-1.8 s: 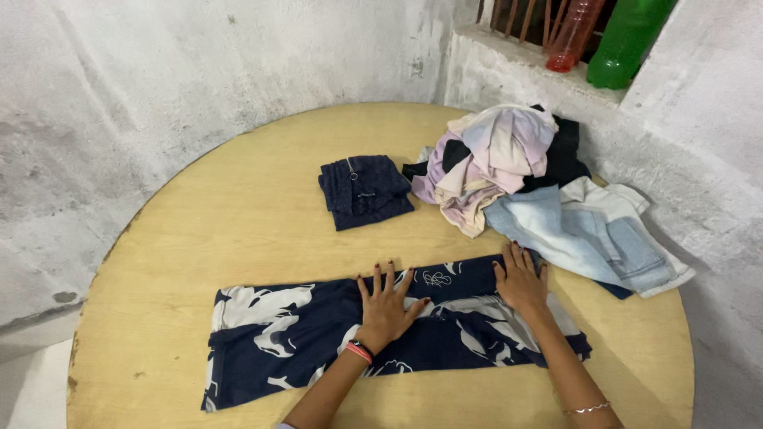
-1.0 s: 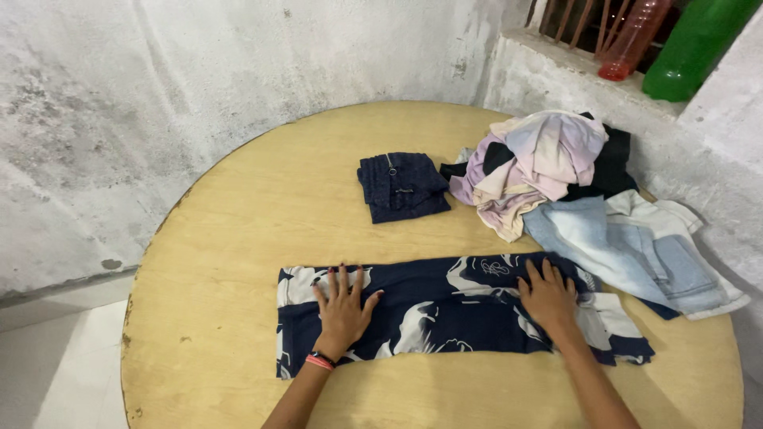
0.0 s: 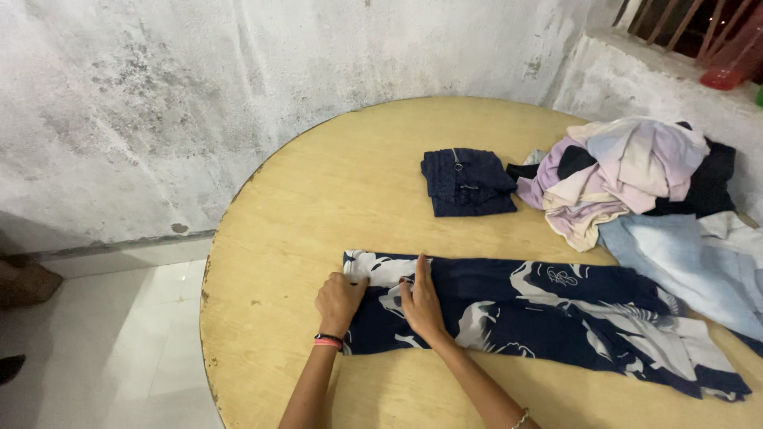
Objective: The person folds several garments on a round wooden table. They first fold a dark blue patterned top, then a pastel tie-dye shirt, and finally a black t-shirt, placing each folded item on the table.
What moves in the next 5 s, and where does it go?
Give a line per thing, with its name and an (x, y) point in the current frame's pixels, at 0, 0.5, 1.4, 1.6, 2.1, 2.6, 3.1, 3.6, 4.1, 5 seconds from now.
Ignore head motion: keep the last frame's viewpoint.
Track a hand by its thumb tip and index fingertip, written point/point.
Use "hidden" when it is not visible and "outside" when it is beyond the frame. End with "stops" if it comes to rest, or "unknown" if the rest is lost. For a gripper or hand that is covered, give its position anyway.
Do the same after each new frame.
navy top with white pattern: (531, 310) (536, 309) (491, 306) (500, 317) (505, 319) (500, 319) (503, 317) (495, 313) stops
left hand: (366, 278)/(342, 285) (376, 278)/(374, 267) (378, 257)/(376, 240) (463, 305)/(465, 262) (475, 296)/(452, 248) (442, 271)/(440, 255) (382, 263)/(383, 258) (375, 238)/(380, 241) (383, 242)/(370, 252) (392, 250)/(373, 248)
right hand: (404, 280)/(425, 253) (405, 279)/(428, 256) (440, 253)/(414, 254) (479, 264)/(456, 263) (468, 273)/(462, 275) (473, 282)/(472, 284) (392, 334)/(395, 326) (385, 347)/(382, 344) (454, 278)/(469, 275) (471, 282)/(489, 279)

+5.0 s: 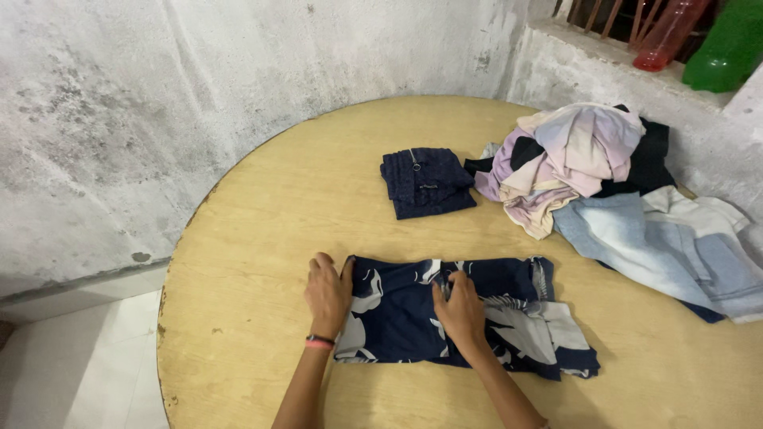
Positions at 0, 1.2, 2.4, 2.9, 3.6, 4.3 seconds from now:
navy top with white pattern: (459, 312) (465, 316) (425, 308) (443, 298) (447, 300) (461, 309)
left hand: (353, 263)/(334, 263) (386, 321)/(367, 279) (344, 262)/(352, 262) (477, 251)/(452, 237) (494, 356)/(486, 334) (449, 267)/(451, 263)
right hand: (434, 286)/(451, 281) (407, 290)/(428, 260) (380, 289)/(396, 269) (491, 255)/(470, 253) (490, 282)/(496, 263) (512, 282)/(517, 270)

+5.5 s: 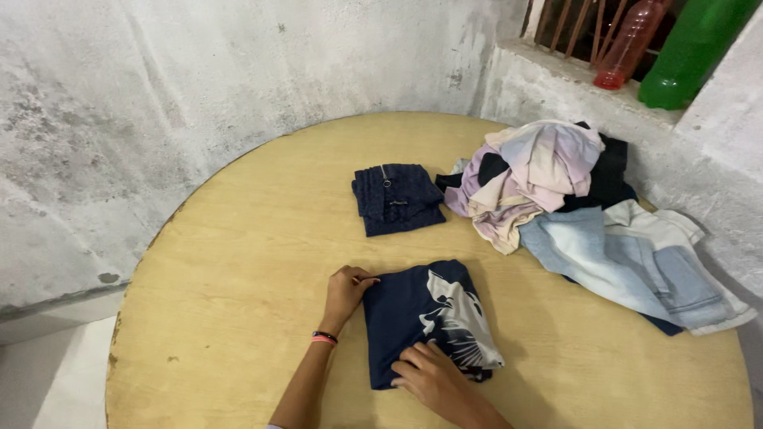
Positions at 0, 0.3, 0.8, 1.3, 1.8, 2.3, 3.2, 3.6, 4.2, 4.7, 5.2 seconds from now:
navy top with white pattern: (429, 322) (423, 323) (417, 316) (414, 318) (391, 279) (439, 307) (434, 301) (417, 241) (392, 186) (403, 189) (403, 189)
left hand: (375, 278)/(370, 276) (356, 269)/(358, 270) (390, 281)/(370, 262) (387, 294)/(361, 304) (386, 245)/(390, 241) (459, 367)/(467, 323) (392, 278)/(383, 268) (378, 226)/(367, 211) (401, 207)/(387, 189) (400, 211)/(385, 193) (437, 253)/(429, 232)
right hand: (398, 385)/(398, 371) (396, 379)/(392, 377) (429, 320)/(439, 290) (439, 319)/(463, 290) (424, 264)/(414, 264) (524, 288)/(513, 291) (455, 280)/(462, 256) (445, 220)/(446, 185) (406, 202)/(411, 182) (408, 215)/(412, 193) (537, 243)/(545, 228)

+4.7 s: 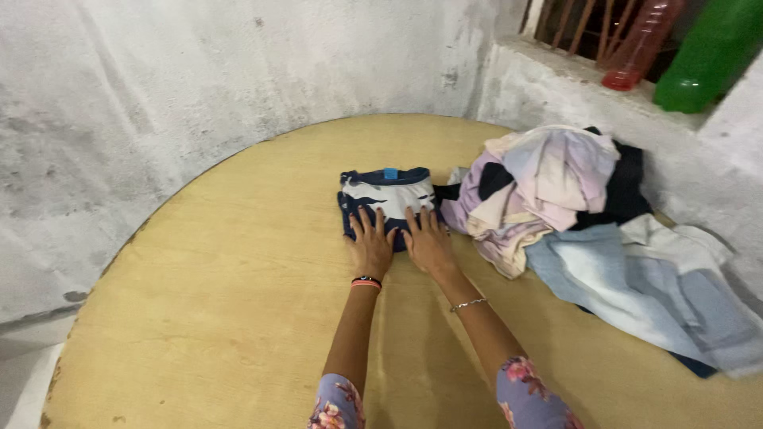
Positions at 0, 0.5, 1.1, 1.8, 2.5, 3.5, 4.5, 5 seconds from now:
pastel tie-dye shirt: (545, 187) (545, 187) (545, 176) (521, 255) (502, 280) (510, 271) (405, 336) (374, 331)
left hand: (395, 228)/(377, 207) (437, 277)/(428, 253) (487, 291)/(483, 270) (483, 279)/(466, 252) (447, 283)/(459, 277) (443, 233)/(437, 224) (373, 333)/(354, 296) (399, 348)/(382, 302)
right hand: (404, 233)/(409, 207) (556, 272)/(565, 254) (526, 220)/(550, 197) (473, 365)/(470, 362) (546, 305)/(567, 283) (647, 286)/(648, 283) (534, 356)/(539, 361) (470, 365)/(453, 333)

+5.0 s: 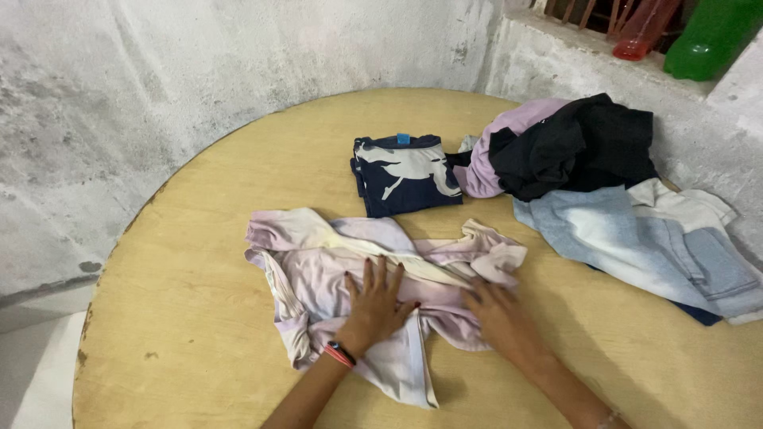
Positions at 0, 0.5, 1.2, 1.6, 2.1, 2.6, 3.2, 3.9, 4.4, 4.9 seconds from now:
pastel tie-dye shirt: (387, 288) (426, 313) (417, 307) (405, 298) (406, 306) (409, 306) (418, 311) (419, 315) (417, 299) (418, 296)
left hand: (413, 301)/(395, 259) (394, 292)/(369, 268) (336, 274)/(311, 237) (298, 269)/(277, 235) (380, 312)/(375, 276) (361, 288)/(347, 258) (396, 315)/(394, 283) (409, 356)/(419, 310) (406, 354)/(418, 312) (354, 287)/(333, 263)
right hand: (480, 314)/(464, 285) (524, 319)/(520, 288) (557, 286)/(550, 264) (570, 279)/(569, 250) (533, 355)/(525, 326) (569, 358)/(557, 342) (538, 311)/(527, 285) (546, 271)/(531, 271) (510, 233)/(504, 213) (525, 311)/(526, 274)

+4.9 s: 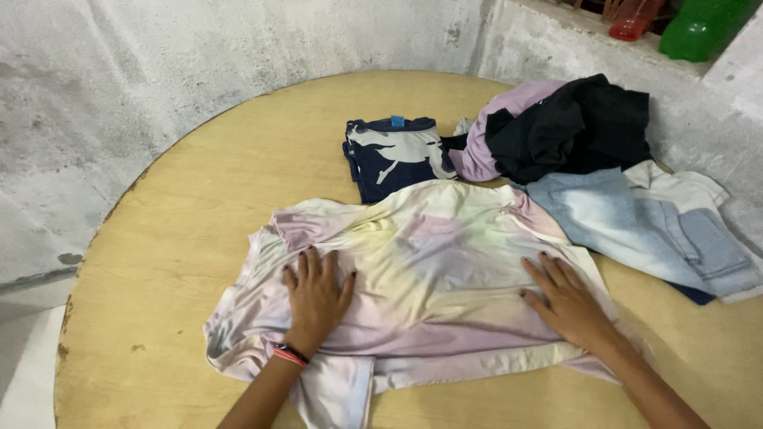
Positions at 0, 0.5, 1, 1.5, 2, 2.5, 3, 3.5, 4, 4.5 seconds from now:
pastel tie-dye shirt: (417, 284) (415, 269) (417, 265) (416, 256) (418, 263) (418, 262) (422, 278) (422, 279) (428, 279) (430, 292)
left hand: (352, 276)/(330, 252) (325, 248)/(313, 239) (357, 272)/(326, 239) (341, 253)/(334, 255) (333, 380)/(331, 311) (278, 317)/(283, 309) (287, 398)/(307, 345) (319, 395)/(310, 344) (242, 384)/(258, 363) (247, 417)/(280, 374)
right hand: (525, 297)/(526, 259) (525, 252)/(523, 226) (530, 276)/(531, 267) (547, 264)/(551, 251) (550, 310)/(542, 286) (595, 314)/(589, 292) (600, 316)/(598, 298) (594, 322)/(606, 308) (615, 315)/(619, 319) (626, 358)/(621, 348)

